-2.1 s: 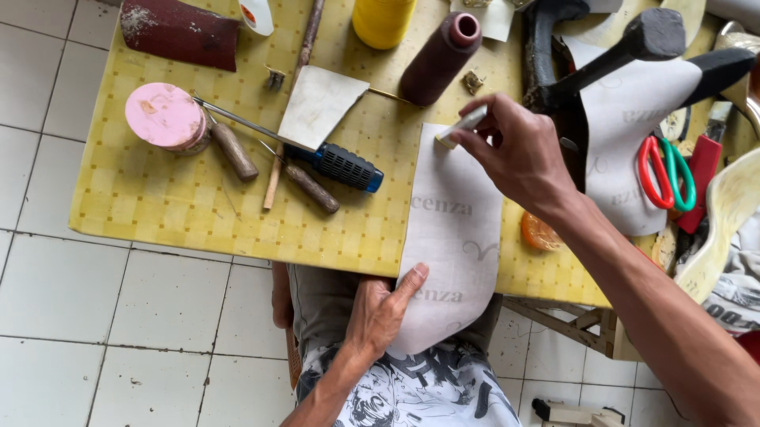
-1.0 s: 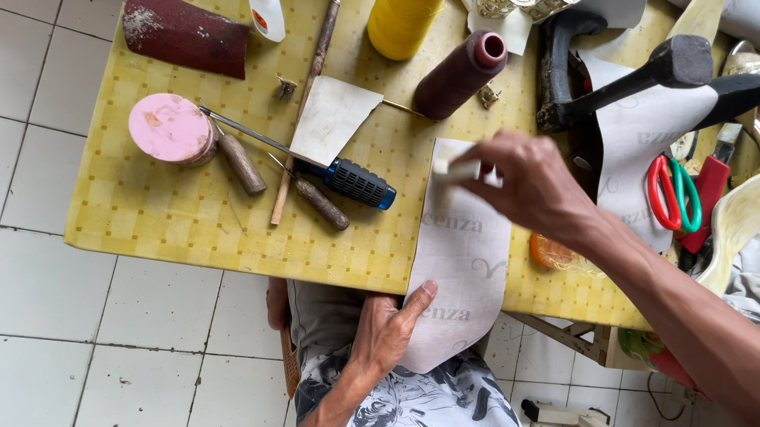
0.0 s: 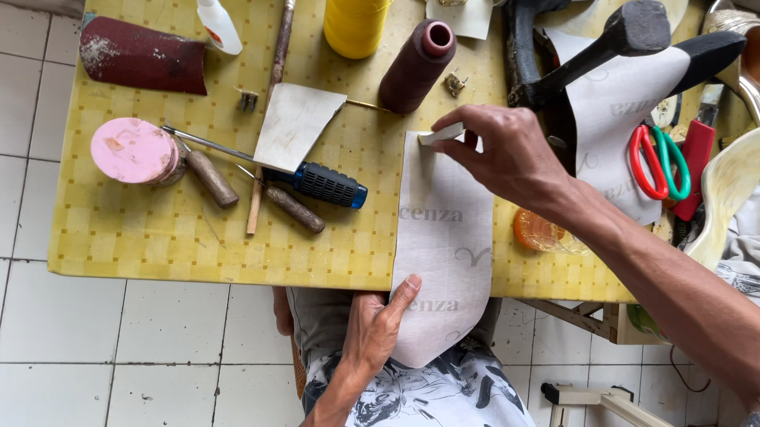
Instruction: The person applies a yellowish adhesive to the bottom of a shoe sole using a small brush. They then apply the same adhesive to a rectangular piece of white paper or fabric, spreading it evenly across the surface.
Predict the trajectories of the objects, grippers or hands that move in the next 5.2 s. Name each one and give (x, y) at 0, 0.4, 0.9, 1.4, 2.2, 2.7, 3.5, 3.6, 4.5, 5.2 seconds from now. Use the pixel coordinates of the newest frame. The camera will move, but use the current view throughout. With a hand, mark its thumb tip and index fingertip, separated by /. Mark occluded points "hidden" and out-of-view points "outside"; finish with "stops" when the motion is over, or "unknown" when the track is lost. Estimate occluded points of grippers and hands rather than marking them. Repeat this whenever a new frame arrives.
small white glue spreader: (445, 133) (434, 166) (433, 199) (571, 149) (618, 220) (604, 294) (481, 205) (484, 157) (489, 174) (469, 151)
left hand: (418, 279)/(398, 308) (419, 280)/(386, 313) (418, 280)/(409, 298) (420, 283)/(403, 319) (420, 282)/(422, 276) (418, 280)/(420, 294) (419, 280)/(420, 288) (418, 280)/(419, 287) (415, 281)/(398, 311) (415, 280)/(409, 299)
right hand: (436, 148)/(439, 133) (421, 184)/(419, 170) (429, 206)/(425, 193) (555, 172)/(562, 138) (622, 228)/(619, 209) (621, 305)/(604, 266) (483, 206)/(472, 194) (486, 171)/(475, 159) (488, 181)/(478, 173) (476, 159)/(464, 152)

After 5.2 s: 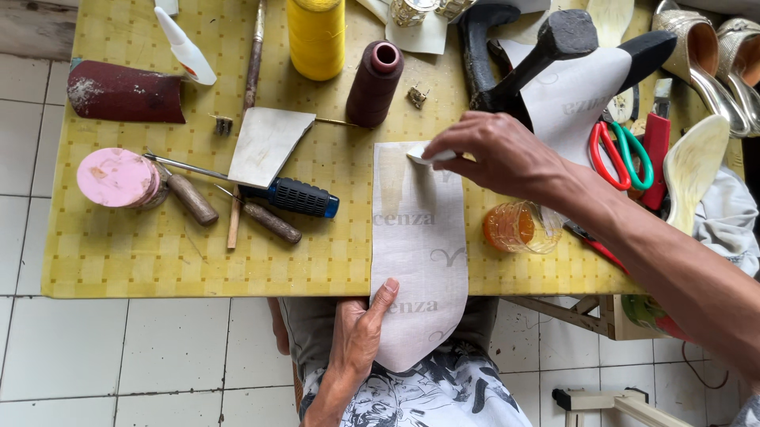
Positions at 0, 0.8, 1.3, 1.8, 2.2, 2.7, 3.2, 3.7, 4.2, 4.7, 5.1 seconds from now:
small white glue spreader: (433, 155) (462, 154) (456, 166) (437, 159) (470, 148) (450, 141) (461, 181) (576, 220) (574, 219) (503, 213) (462, 194)
left hand: (394, 282)/(390, 301) (393, 283)/(398, 290) (394, 283)/(398, 291) (393, 284)/(395, 301) (394, 283)/(397, 298) (395, 283)/(388, 311) (397, 287)/(401, 278) (379, 315)/(387, 320) (396, 302)/(381, 339) (387, 288)/(388, 297) (386, 290)/(392, 298)
right hand: (441, 163)/(429, 157) (469, 165)/(456, 155) (453, 177)/(443, 166) (440, 169)/(427, 164) (470, 155)/(461, 132) (451, 138)/(452, 127) (465, 177)/(461, 168) (562, 227)/(560, 214) (573, 231)/(567, 212) (507, 230)/(496, 200) (469, 205)/(462, 195)

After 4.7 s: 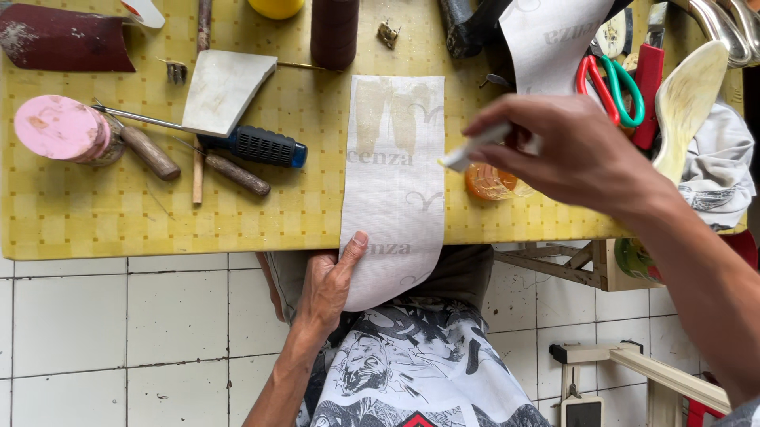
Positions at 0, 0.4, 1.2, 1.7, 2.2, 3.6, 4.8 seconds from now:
small white glue spreader: (477, 145) (439, 133) (451, 155) (468, 55) (528, 160) (375, 192) (379, 157)
left hand: (364, 235)/(367, 246) (364, 239)/(373, 248) (365, 234)/(373, 256) (365, 234)/(372, 257) (367, 235)/(372, 261) (371, 242)/(342, 278) (372, 248)/(368, 280)
right hand: (482, 163)/(470, 132) (446, 144)/(438, 135) (450, 164)/(441, 153) (460, 75)/(456, 61) (515, 174)/(513, 160) (373, 198)/(372, 178) (377, 169)/(374, 159)

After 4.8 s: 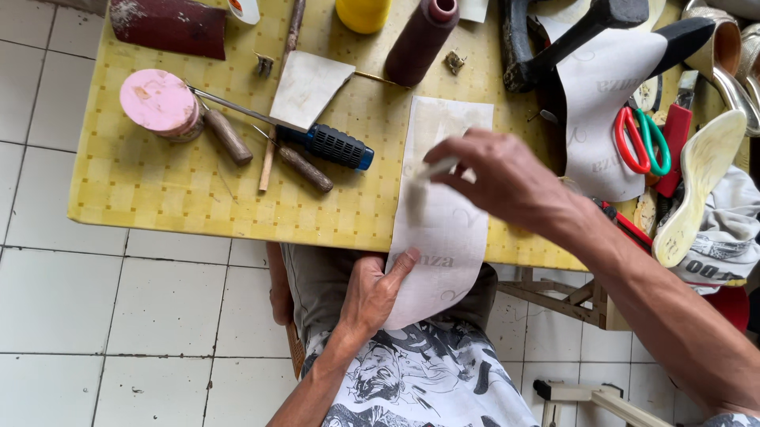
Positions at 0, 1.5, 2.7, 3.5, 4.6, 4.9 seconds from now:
small white glue spreader: (438, 170) (582, 196) (439, 233) (482, 206) (596, 198) (554, 205)
left hand: (414, 255)/(405, 286) (419, 253)/(393, 288) (406, 244)/(382, 279) (405, 244)/(380, 281) (410, 277)/(425, 277) (408, 269)/(420, 262)
right hand: (436, 181)/(433, 171) (575, 210)/(575, 189) (444, 222)/(436, 217) (485, 228)/(482, 213) (591, 206)/(587, 190) (558, 216)/(557, 203)

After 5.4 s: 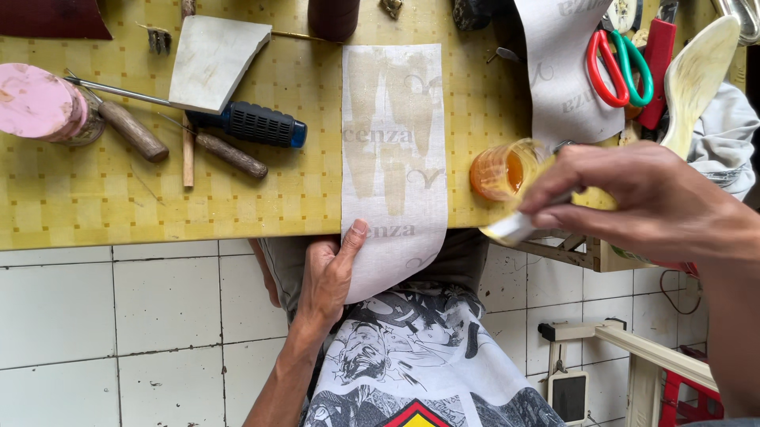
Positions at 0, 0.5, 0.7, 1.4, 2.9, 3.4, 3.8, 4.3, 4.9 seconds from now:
small white glue spreader: (525, 219) (443, 179) (454, 114) (534, 162) (409, 143) (442, 183) (556, 167) (565, 166) (383, 191)
left hand: (365, 225)/(334, 267) (364, 224)/(336, 264) (364, 223)/(336, 268) (365, 222)/(351, 266) (360, 231)/(366, 256) (359, 232)/(368, 247) (412, 323)/(403, 281) (388, 286)/(387, 260) (360, 268)/(366, 244)
right hand: (539, 218)/(521, 207) (449, 179)/(441, 171) (459, 126)/(455, 114) (531, 178)/(534, 167) (414, 145)/(406, 136) (438, 203)/(434, 165) (547, 180)/(556, 158) (556, 180)/(562, 157) (381, 208)/(377, 171)

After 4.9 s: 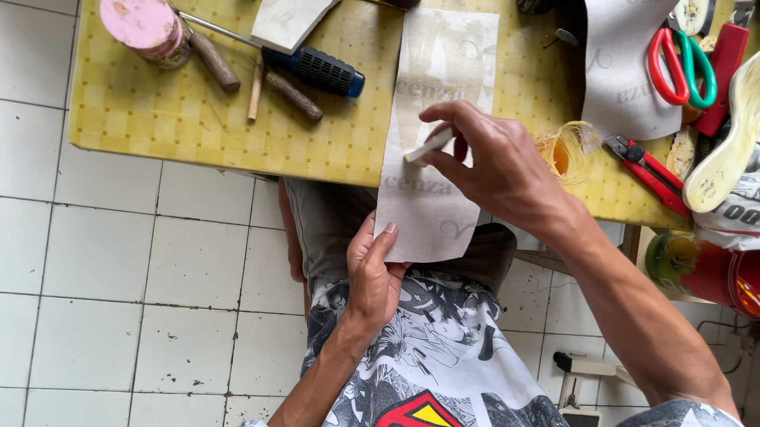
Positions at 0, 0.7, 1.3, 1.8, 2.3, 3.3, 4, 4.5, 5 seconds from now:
white printed fabric strip coated with glue: (437, 138) (441, 141) (447, 155) (465, 136) (507, 128) (506, 89) (419, 78) (404, 76) (397, 80)
small white glue spreader: (430, 145) (487, 175) (688, 186) (669, 118) outside outside (691, 99) (634, 127) (650, 126)
clear cup of amber adhesive: (566, 153) (566, 153) (566, 153) (586, 150) (687, 193) (672, 196) (599, 135) stops
left hand: (394, 226)/(402, 207) (395, 231)/(406, 211) (417, 251)/(420, 229) (455, 234)/(454, 211) (532, 232)/(522, 221) (457, 62)/(425, 3) (345, 28)/outside (316, 35)/(301, 19) (345, 136)/(324, 122)
right hand: (425, 162)/(428, 124) (471, 201)/(473, 167) (682, 201)/(690, 191) (553, 170)/(667, 121) (631, 209)/outside (617, 221)/outside (562, 174)/(688, 100) (646, 145)/(649, 124) (643, 133)/(652, 117)

